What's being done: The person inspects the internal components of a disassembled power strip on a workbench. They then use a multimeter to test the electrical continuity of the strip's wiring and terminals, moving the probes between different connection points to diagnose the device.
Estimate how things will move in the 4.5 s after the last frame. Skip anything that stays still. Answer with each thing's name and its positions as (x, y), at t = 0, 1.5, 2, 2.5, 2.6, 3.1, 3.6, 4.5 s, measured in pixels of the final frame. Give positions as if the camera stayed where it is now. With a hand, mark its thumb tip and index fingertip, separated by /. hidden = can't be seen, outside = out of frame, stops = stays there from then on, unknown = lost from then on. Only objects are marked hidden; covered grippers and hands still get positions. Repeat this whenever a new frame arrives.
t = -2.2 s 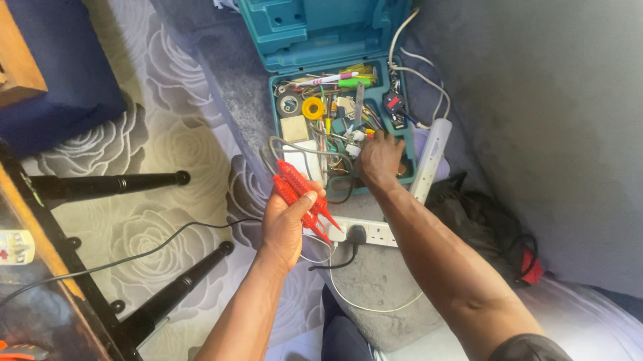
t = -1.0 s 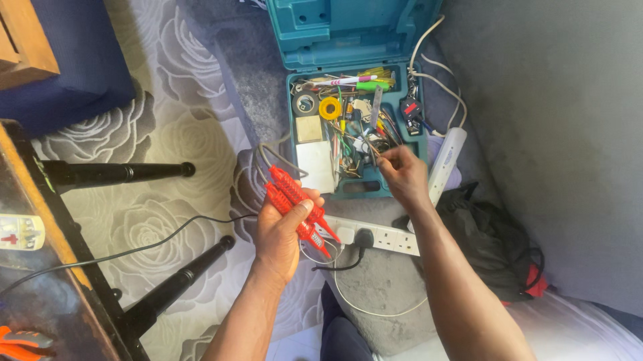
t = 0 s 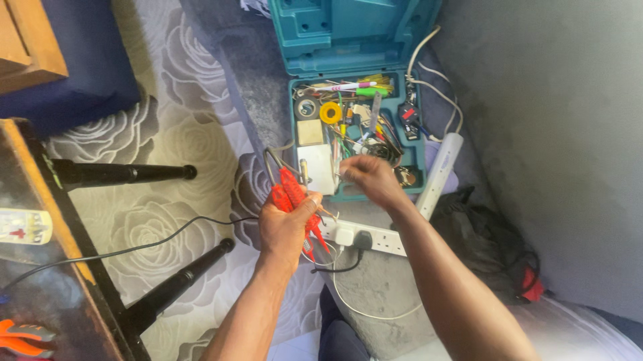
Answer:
red two-probe voltage tester: (294, 201) (306, 205) (364, 152) (372, 256) (370, 283) outside outside outside
short cable offcut with stripped copper ends: (309, 189) (329, 196) (378, 162) (397, 249) (393, 275) outside outside outside
thin black wire piece: hidden (394, 155) (426, 204) (446, 257) (448, 273) outside outside outside
left hand: (317, 197)/(310, 193) (332, 210)/(324, 198) (385, 161)/(378, 143) (392, 277)/(395, 225) (389, 306)/(393, 255) outside outside outside
right hand: (342, 171)/(340, 169) (399, 155)/(400, 151) (423, 209)/(423, 204) (433, 271)/(425, 259) (433, 294)/(424, 279) outside outside outside

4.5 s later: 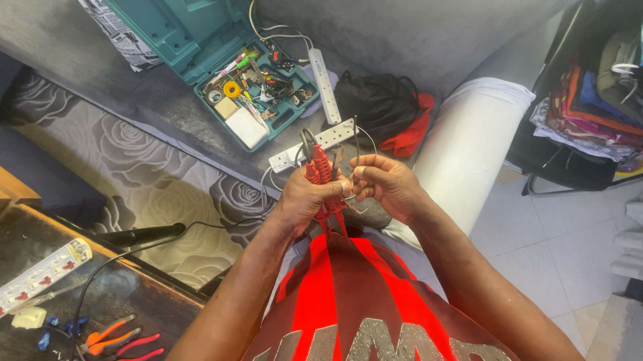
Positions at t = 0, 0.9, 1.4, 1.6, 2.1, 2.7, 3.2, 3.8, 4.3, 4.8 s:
red two-probe voltage tester: (321, 175) (326, 175) (320, 174) (320, 172) (315, 168) (311, 177) (312, 180) (309, 179) (311, 177) (311, 171)
short cable offcut with stripped copper ends: (337, 170) (343, 173) (335, 167) (336, 167) (329, 160) (327, 175) (329, 178) (327, 173) (325, 170) (326, 167)
thin black wire piece: (357, 150) (344, 163) (345, 169) (344, 170) (340, 185) (335, 193) (340, 199) (342, 197) (341, 191) (340, 184)
left hand: (346, 185)/(342, 180) (348, 189)/(345, 180) (344, 177)/(340, 175) (345, 176)/(340, 171) (338, 167)/(335, 162) (334, 180)/(328, 176) (334, 184)/(328, 179) (331, 180)/(330, 174) (332, 175)/(330, 172) (332, 172)/(324, 169)
right hand: (360, 168)/(353, 164) (359, 174)/(346, 170) (355, 175)/(345, 169) (352, 179)/(347, 169) (348, 194)/(350, 193) (340, 204)/(342, 208) (350, 207)/(348, 206) (351, 194)/(345, 192) (349, 191)/(344, 197) (344, 197)/(347, 200)

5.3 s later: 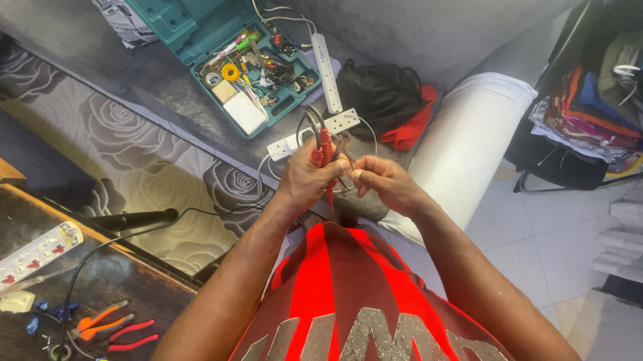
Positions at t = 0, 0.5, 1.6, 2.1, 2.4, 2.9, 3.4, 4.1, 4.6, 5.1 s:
red two-probe voltage tester: (323, 155) (325, 159) (326, 165) (328, 166) (324, 164) (323, 168) (310, 163) (316, 159) (311, 157) (296, 167)
short cable offcut with stripped copper ends: (341, 156) (342, 161) (341, 168) (344, 170) (341, 167) (341, 169) (323, 161) (329, 166) (325, 164) (310, 169)
thin black wire piece: (350, 163) (349, 167) (356, 167) (348, 160) (349, 159) (352, 163) (348, 151) (339, 169) (337, 182) (327, 192)
left hand: (346, 164)/(340, 157) (347, 171)/(341, 162) (344, 176)/(340, 167) (346, 177)/(343, 169) (343, 176)/(337, 165) (340, 182)/(336, 172) (330, 164)/(326, 161) (335, 168)/(327, 164) (326, 168)/(319, 163) (315, 176)/(307, 173)
right hand: (355, 173)/(353, 180) (348, 176)/(350, 182) (368, 176)/(365, 182) (352, 169)/(350, 174) (356, 166)/(351, 174) (358, 167)/(356, 173) (360, 160)/(356, 165) (345, 169)/(344, 175) (342, 176)/(335, 170) (339, 180)/(326, 178)

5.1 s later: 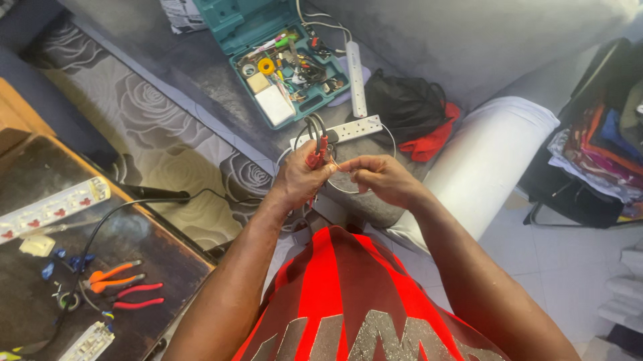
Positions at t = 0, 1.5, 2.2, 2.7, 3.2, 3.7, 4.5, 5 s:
red two-probe voltage tester: (318, 157) (88, 358) outside outside outside outside outside outside
short cable offcut with stripped copper ends: (331, 160) (117, 350) outside outside outside (11, 306) (7, 300) (3, 296)
thin black wire piece: (342, 186) (194, 210) outside (25, 295) hidden hidden hidden hidden
left hand: (334, 167)/(327, 163) (131, 360)/(134, 349) outside outside outside outside outside outside
right hand: (354, 175)/(342, 172) (205, 221)/(202, 225) outside (26, 299)/(31, 295) outside (12, 313)/(22, 313) outside outside

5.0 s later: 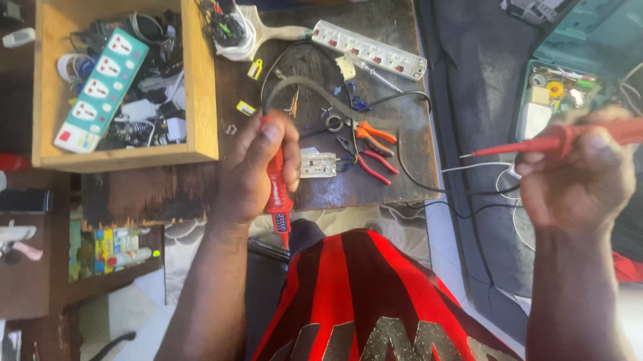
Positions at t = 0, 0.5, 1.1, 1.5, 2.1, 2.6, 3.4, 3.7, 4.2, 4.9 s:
red two-probe voltage tester: (275, 180) (289, 227) (315, 201) (328, 215) (316, 221) (309, 215) (280, 198) (279, 199) (300, 198) (314, 195)
left hand: (273, 127)/(293, 139) (257, 189)/(278, 169) (276, 194)/(277, 192) (307, 215)/(303, 206) (312, 220)/(312, 208) (303, 218)/(298, 208) (273, 198)/(272, 190) (272, 200)/(270, 192) (294, 201)/(287, 191) (311, 197)/(304, 189)
right hand: (594, 147)/(587, 141) (551, 149)/(548, 150) (424, 171)/(419, 170) (398, 185)/(389, 173) (368, 208)/(365, 191) (405, 185)/(395, 179) (391, 175)/(386, 177) (397, 181)/(391, 181) (418, 172)/(414, 174) (426, 165)/(422, 167)

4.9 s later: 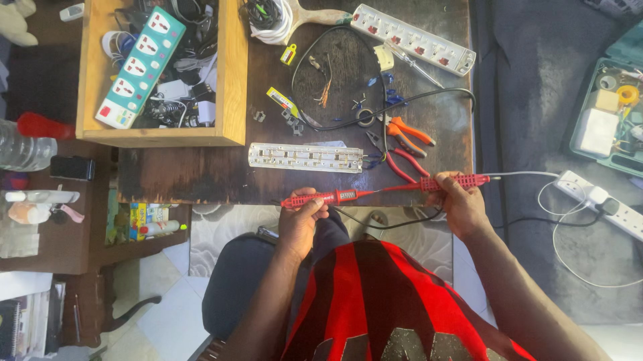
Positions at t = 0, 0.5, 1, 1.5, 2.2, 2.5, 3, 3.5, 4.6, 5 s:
red two-probe voltage tester: (321, 199) (321, 196) (316, 197) (314, 195) (309, 193) stops
left hand: (318, 201)/(312, 191) (316, 197)/(311, 188) (312, 202)/(306, 189) (311, 203)/(305, 188) (304, 202)/(299, 188) (307, 198)/(301, 184) (310, 196)/(305, 183) stops
right hand: (443, 177)/(438, 179) (438, 173)/(434, 174) (431, 171)/(426, 173) (435, 166)/(427, 170) (431, 168)/(425, 164) (428, 168)/(422, 165) (429, 169)/(423, 165) (424, 166)/(419, 162) (404, 163)/(401, 156) (404, 163)/(401, 155)

